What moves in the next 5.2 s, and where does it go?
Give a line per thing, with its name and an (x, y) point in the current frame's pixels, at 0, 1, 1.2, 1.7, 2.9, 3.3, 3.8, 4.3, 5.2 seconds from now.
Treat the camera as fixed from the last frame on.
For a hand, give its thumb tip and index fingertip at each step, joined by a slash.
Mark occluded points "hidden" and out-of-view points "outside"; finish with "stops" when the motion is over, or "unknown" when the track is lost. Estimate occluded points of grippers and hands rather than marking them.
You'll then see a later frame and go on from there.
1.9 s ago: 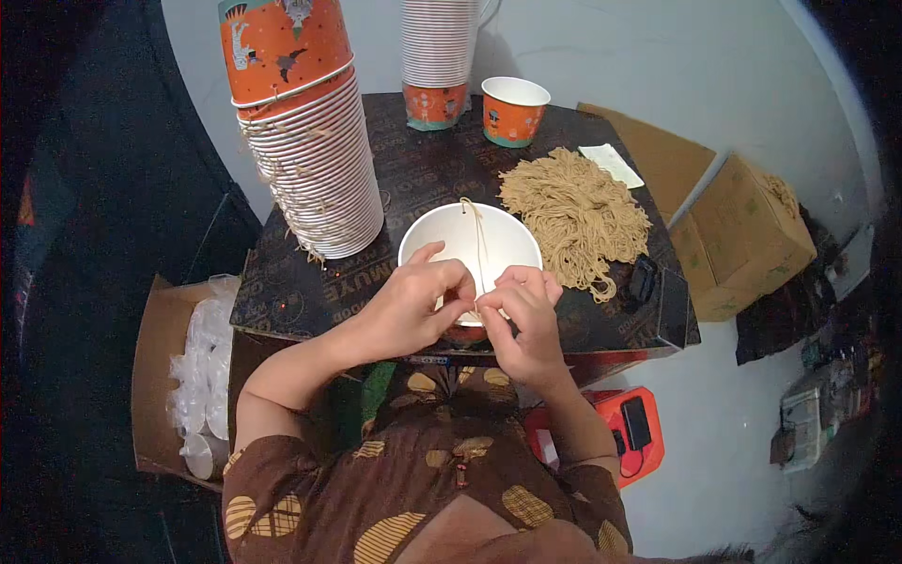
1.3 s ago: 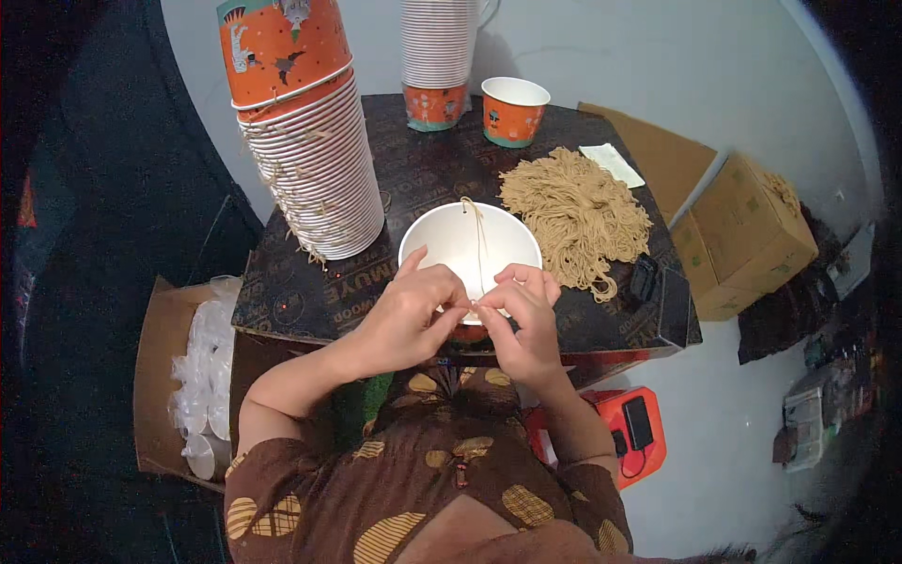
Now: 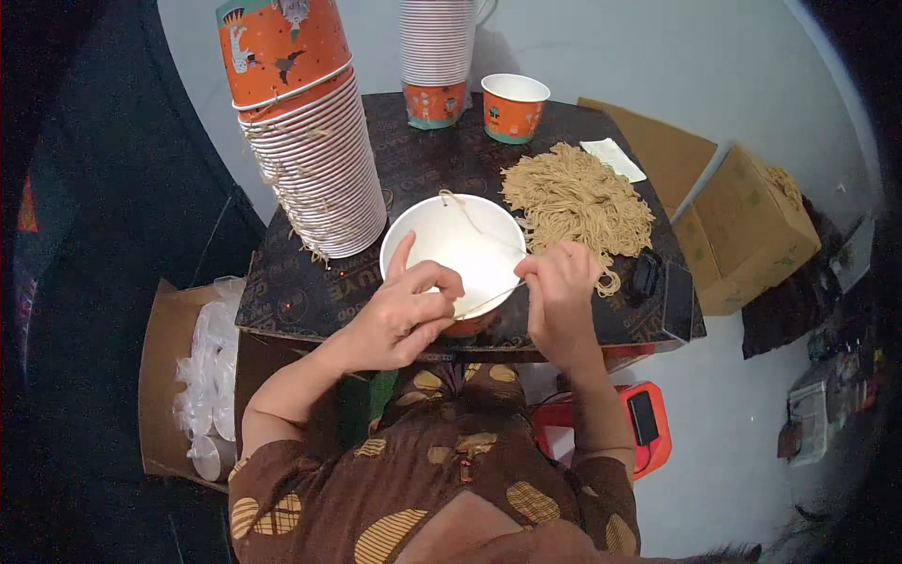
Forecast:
orange Halloween paper bucket: (452, 259) (170, 195) (154, 96) (271, 13) (284, 49) stops
orange Halloween paper bucket: (513, 109) (513, 109) (513, 109) (513, 109) (515, 106) (507, 107) (451, 174) (449, 217) (448, 219)
left hand: (442, 322)/(440, 323) (135, 160)/(132, 170) (133, 61)/(133, 55) outside (497, 114)/(506, 88) (504, 120)/(496, 114) (447, 197)/(438, 193) (408, 267)/(397, 231) (492, 323)/(496, 325)
right hand: (530, 279)/(521, 270) (562, 307)/(567, 292) (564, 303)/(565, 295) (570, 301)/(566, 297) (559, 314)/(557, 312) (563, 312)/(560, 311) (587, 301)/(588, 296) (580, 275)/(584, 272) (517, 318)/(514, 323)

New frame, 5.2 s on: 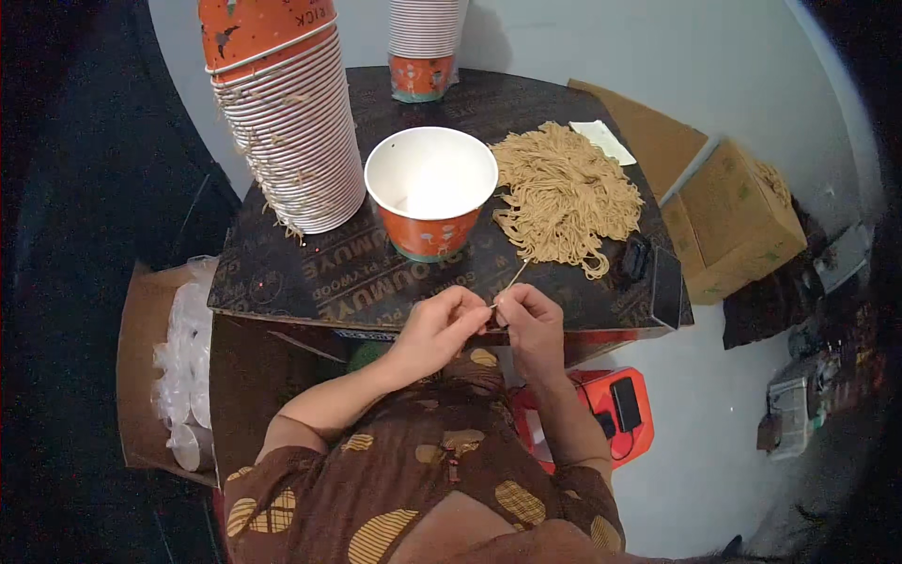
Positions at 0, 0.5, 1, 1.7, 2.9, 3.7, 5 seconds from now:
orange Halloween paper bucket: (431, 192) (431, 192) (431, 192) (428, 189) (431, 206) (430, 228) (430, 226)
piece of tan twine: (513, 281) (520, 282) (497, 230) (490, 223) (487, 245) stops
left hand: (476, 305)/(480, 307) (466, 301)/(461, 320) (416, 257)/(408, 285) (393, 219)/(389, 241) (475, 213)/(462, 216) (480, 266)/(473, 262) (479, 247)/(475, 245)
right hand: (502, 299)/(499, 305) (486, 313)/(487, 302) (497, 233)/(502, 239) (484, 221)/(490, 227) (477, 254)/(480, 252) (488, 250)/(485, 242) (481, 261)/(484, 253)

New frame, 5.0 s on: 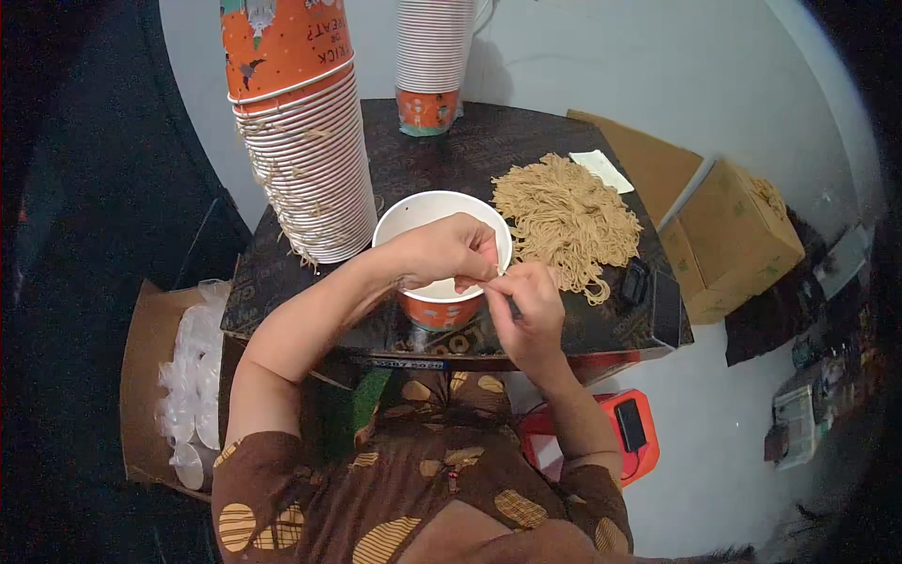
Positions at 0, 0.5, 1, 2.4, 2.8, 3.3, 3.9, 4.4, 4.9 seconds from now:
orange Halloween paper bucket: (443, 258) (443, 258) (456, 241) (458, 242) (459, 247) (459, 248) (456, 246) stops
piece of tan twine: (496, 279) (500, 271) (490, 261) (491, 270) (488, 277) (487, 275) (487, 278) (485, 292) (487, 300)
left hand: (490, 278)/(486, 276) (486, 291)/(483, 284) (472, 268)/(472, 260) (469, 258)/(467, 252) (473, 278)/(473, 268) (476, 269)/(476, 263) (473, 283)/(478, 274) (463, 262)/(458, 260) (375, 225)/(404, 211)
right hand: (492, 291)/(495, 284) (508, 272)/(505, 264) (499, 267)/(491, 252) (498, 278)/(503, 274) (494, 273)/(500, 270) (490, 282)/(495, 278) (489, 280)/(489, 280) (496, 302)/(498, 304) (497, 330)/(499, 328)

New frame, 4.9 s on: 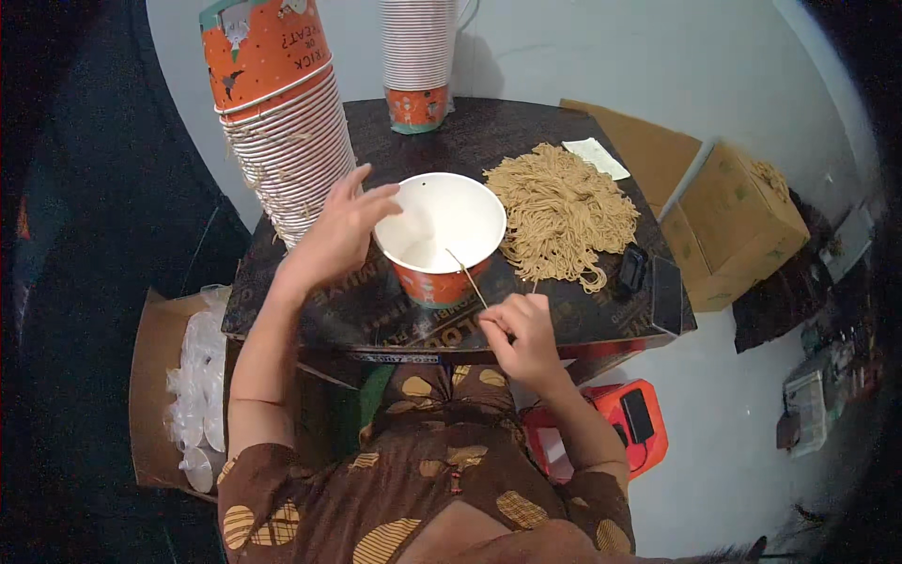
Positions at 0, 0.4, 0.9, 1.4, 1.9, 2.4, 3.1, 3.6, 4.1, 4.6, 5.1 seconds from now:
orange Halloween paper bucket: (440, 237) (399, 233) (431, 249) (430, 252) (430, 252) (431, 250) (432, 243) (430, 242) (431, 248) stops
piece of tan twine: (476, 292) (501, 282) (489, 285) (474, 284) (473, 290) (494, 291) (447, 271) (485, 199) (488, 278) stops
left hand: (363, 223)/(390, 208) (419, 269)/(407, 267) (447, 297)/(466, 273) (476, 356)/(482, 358) (451, 368)/(454, 363) (367, 272)/(376, 257) (430, 292)/(438, 271) (426, 290)/(430, 277) (414, 268)/(414, 261) (422, 264)/(418, 261) (438, 278)/(455, 260)
right hand: (488, 322)/(490, 320) (535, 367)/(536, 362) (520, 319)/(506, 324) (510, 330)/(501, 331) (468, 369)/(469, 355) (563, 364)/(561, 365) (503, 314)/(508, 309) (599, 258)/(591, 260) (484, 317)/(487, 312) (477, 323)/(484, 324) (471, 311)/(476, 310)

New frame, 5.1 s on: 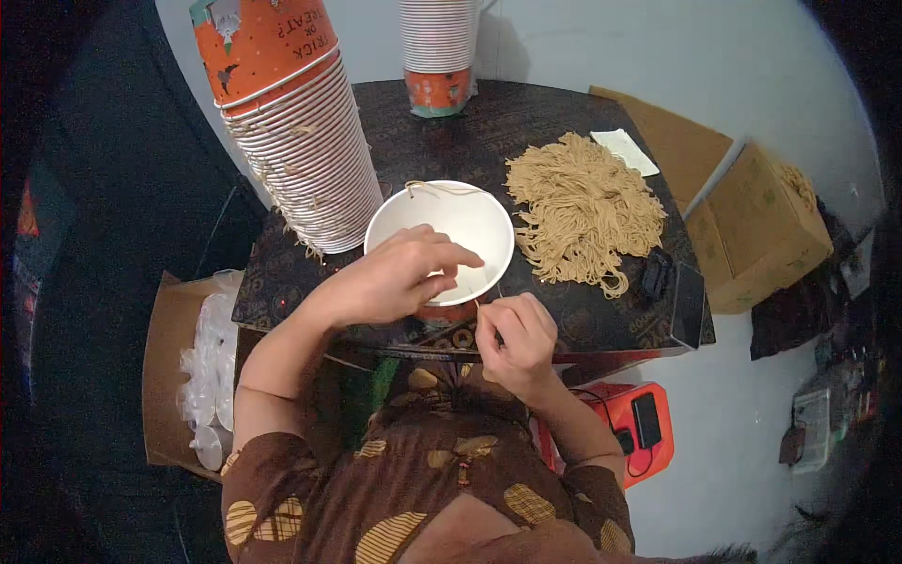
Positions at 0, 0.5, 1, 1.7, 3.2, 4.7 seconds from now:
piece of tan twine: (499, 286) (491, 289) (463, 192) (460, 192) (492, 294) (492, 257)
left hand: (451, 280)/(469, 261) (458, 283)/(463, 281) (458, 283)/(464, 279) (459, 289)/(482, 278) (466, 281)/(444, 289) (495, 287)/(491, 284)
right hand: (484, 314)/(489, 314) (480, 308)/(486, 304) (480, 307)/(484, 301) (481, 306)/(486, 301) (499, 302)/(507, 293) (511, 282)/(514, 273)

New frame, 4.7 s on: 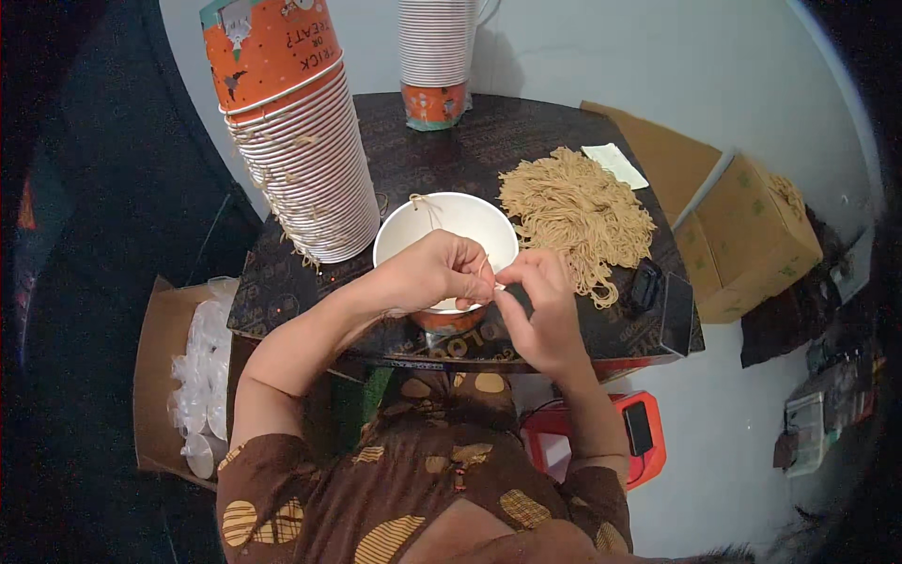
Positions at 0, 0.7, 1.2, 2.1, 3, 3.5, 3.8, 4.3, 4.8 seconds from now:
piece of tan twine: (488, 268) (486, 291) (452, 244) (445, 238) (457, 268) (452, 243) (449, 250) (459, 256) (458, 256)
left hand: (490, 296)/(486, 294) (484, 302)/(481, 292) (464, 299)/(465, 291) (460, 291)/(455, 293) (462, 277)/(452, 278) (463, 296)/(453, 293) (455, 303)/(448, 298) (458, 312)/(459, 307) (461, 307)/(460, 303)
right hand: (505, 292)/(508, 283) (493, 306)/(499, 301) (493, 294)/(491, 286) (485, 299)/(485, 290) (492, 329)/(489, 320) (478, 306)/(481, 296) (479, 305)/(486, 294) (479, 309)/(487, 298) (473, 318)/(477, 306)

